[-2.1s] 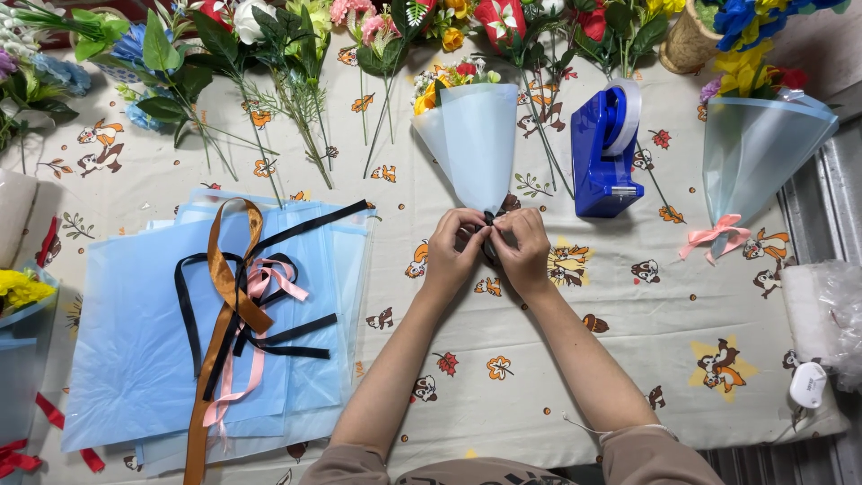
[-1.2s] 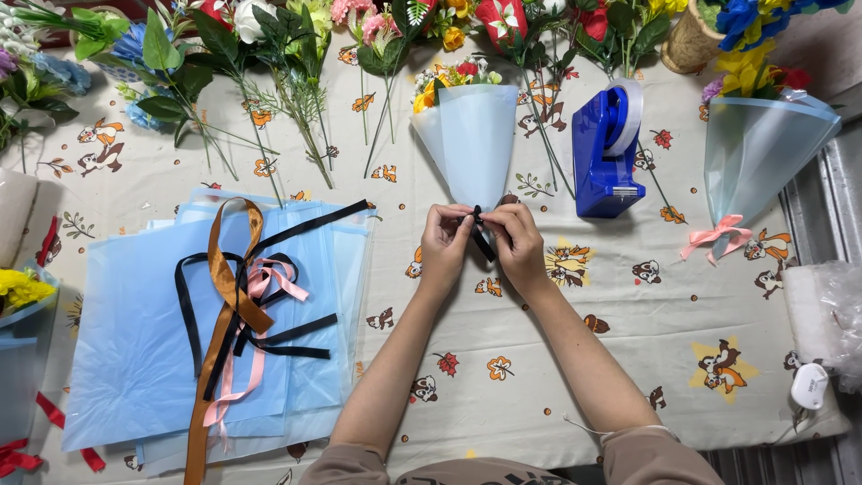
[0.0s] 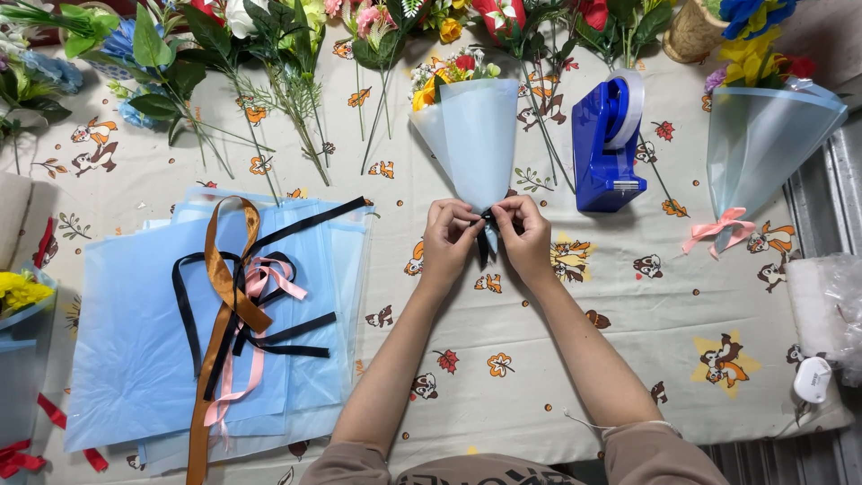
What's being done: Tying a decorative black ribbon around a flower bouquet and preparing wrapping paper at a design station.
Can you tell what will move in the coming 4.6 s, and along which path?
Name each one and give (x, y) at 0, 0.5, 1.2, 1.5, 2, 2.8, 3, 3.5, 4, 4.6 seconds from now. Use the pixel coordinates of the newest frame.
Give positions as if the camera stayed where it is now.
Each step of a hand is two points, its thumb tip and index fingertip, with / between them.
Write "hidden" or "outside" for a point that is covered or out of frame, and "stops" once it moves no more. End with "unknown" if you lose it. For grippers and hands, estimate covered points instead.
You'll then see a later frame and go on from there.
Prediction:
left hand: (482, 220)/(474, 221) (485, 232)/(476, 233) (466, 233)/(459, 237) (433, 226)/(448, 220) (457, 214)/(454, 231) (461, 219)/(456, 238) (464, 216)/(456, 226) (473, 238)/(465, 236) (455, 218)/(454, 217) (455, 217)/(452, 207)
right hand: (496, 208)/(499, 209) (517, 198)/(517, 202) (507, 199)/(506, 202) (503, 203)/(504, 200) (520, 194)/(513, 190) (520, 199)/(504, 217) (523, 198)/(506, 211) (473, 221)/(493, 226) (480, 224)/(492, 230) (482, 218)/(487, 206)

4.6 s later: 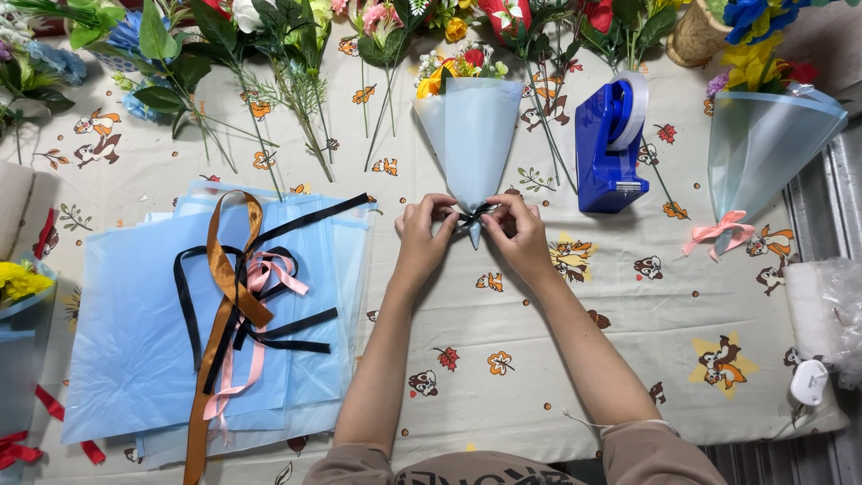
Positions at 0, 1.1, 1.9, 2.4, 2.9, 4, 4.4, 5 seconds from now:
right hand: (484, 217)/(489, 205) (502, 202)/(506, 219) (509, 205)/(499, 205) (480, 216)/(480, 216) (481, 216)/(482, 216) (490, 218)/(474, 226) stops

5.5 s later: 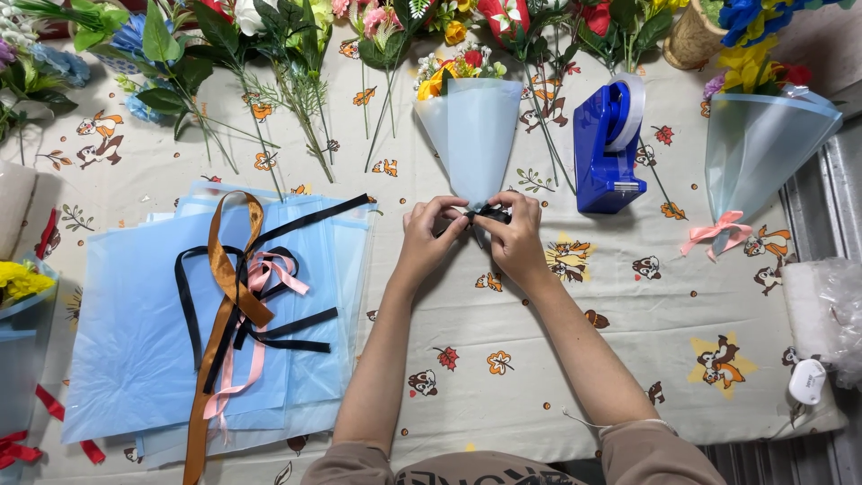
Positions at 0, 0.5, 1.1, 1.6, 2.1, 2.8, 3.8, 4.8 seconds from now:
right hand: (493, 218)/(475, 223) (500, 217)/(474, 222) (495, 215)/(471, 226) (493, 219)/(469, 221) (496, 221)/(468, 214) (498, 207)/(490, 209) (493, 208)/(488, 210) (506, 204)/(494, 215)

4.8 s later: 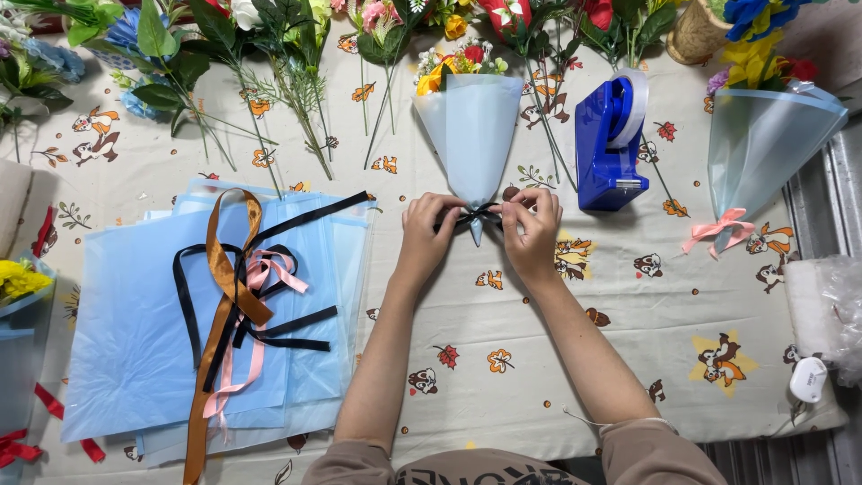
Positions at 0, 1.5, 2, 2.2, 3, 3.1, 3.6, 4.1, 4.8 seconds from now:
left hand: (458, 210)/(465, 205) (443, 203)/(438, 186) (443, 206)/(454, 199) (444, 208)/(458, 208) (442, 209)/(467, 215) (442, 209)/(467, 215) (441, 209)/(466, 215) (441, 208)/(466, 215) (439, 200)/(453, 193)
right hand: (507, 202)/(495, 212) (469, 225)/(458, 216) (473, 227)/(474, 225) (470, 234)/(472, 231) (490, 208)/(489, 203) (484, 213)/(483, 208) (477, 225)/(475, 215) (474, 224)/(468, 218) (501, 204)/(490, 198)

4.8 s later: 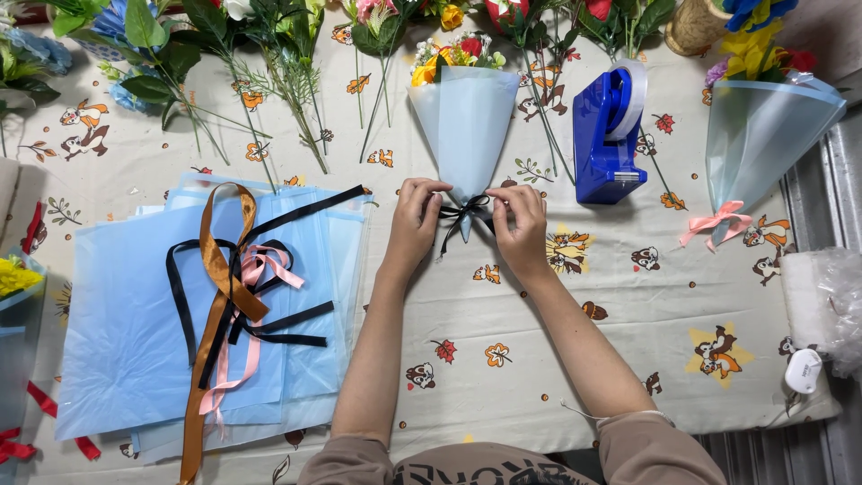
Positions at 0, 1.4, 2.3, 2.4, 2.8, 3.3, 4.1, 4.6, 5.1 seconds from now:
black ribbon bow: (465, 209) (466, 206) (464, 203) (464, 204) (464, 203) (463, 206) (461, 209) (462, 209) (501, 193)
left hand: (436, 193)/(450, 187) (439, 202)/(442, 185) (445, 201)/(445, 181) (446, 201)/(446, 181) (449, 203)/(451, 185) (444, 196)/(447, 183) (412, 185)/(425, 176) (420, 189)/(432, 183) (420, 193)/(433, 186)
right hand: (498, 198)/(487, 191) (508, 215)/(486, 208) (493, 217)/(458, 207) (490, 215)/(458, 209) (488, 212)/(457, 203) (510, 214)/(477, 189) (490, 201)/(494, 198) (458, 223)/(483, 213) (498, 204)/(505, 200)

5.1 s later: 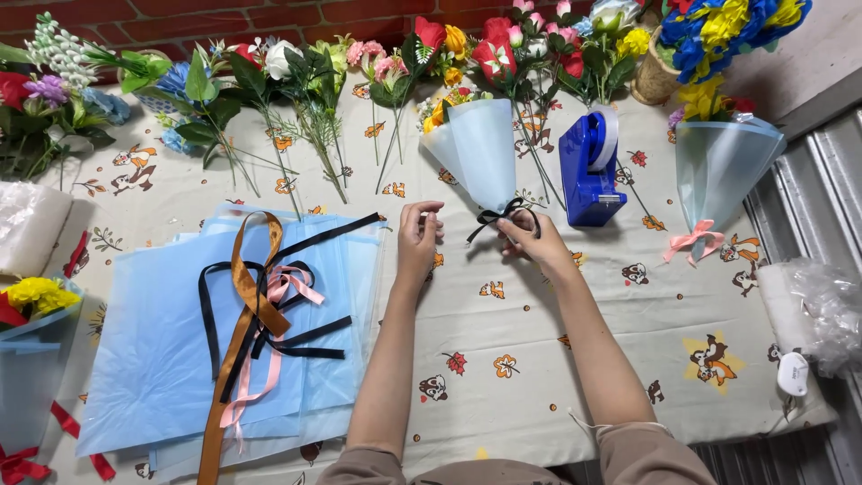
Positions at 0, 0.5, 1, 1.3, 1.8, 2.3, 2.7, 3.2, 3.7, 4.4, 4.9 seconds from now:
mixed flower bouquet in light blue wrap: (474, 154) (469, 165) (459, 204) (459, 202) (459, 203) (454, 189) (478, 166) (676, 89) (831, 151) (660, 161) (664, 172)
black ribbon bow: (500, 216) (492, 232) (490, 272) (492, 269) (494, 269) (495, 258) (515, 246) (608, 203) (696, 213) (641, 235) (655, 241)
left hand: (430, 213)/(441, 207) (428, 212)/(439, 206) (399, 204)/(402, 191) (400, 203)/(401, 201) (399, 200)/(398, 204) (393, 200)/(391, 192) (392, 201)/(390, 194) (395, 202)/(393, 194) (398, 201)/(396, 191) (402, 202)/(400, 194) (405, 203)/(409, 193)
right hand: (498, 224)/(504, 222) (483, 240)/(489, 244) (486, 295)/(495, 297) (486, 296)/(497, 299) (486, 298)/(497, 300) (487, 279)/(494, 278) (507, 267)/(506, 261) (587, 213)/(593, 202) (682, 210)/(674, 211) (626, 245)/(632, 244) (687, 252)/(667, 244)

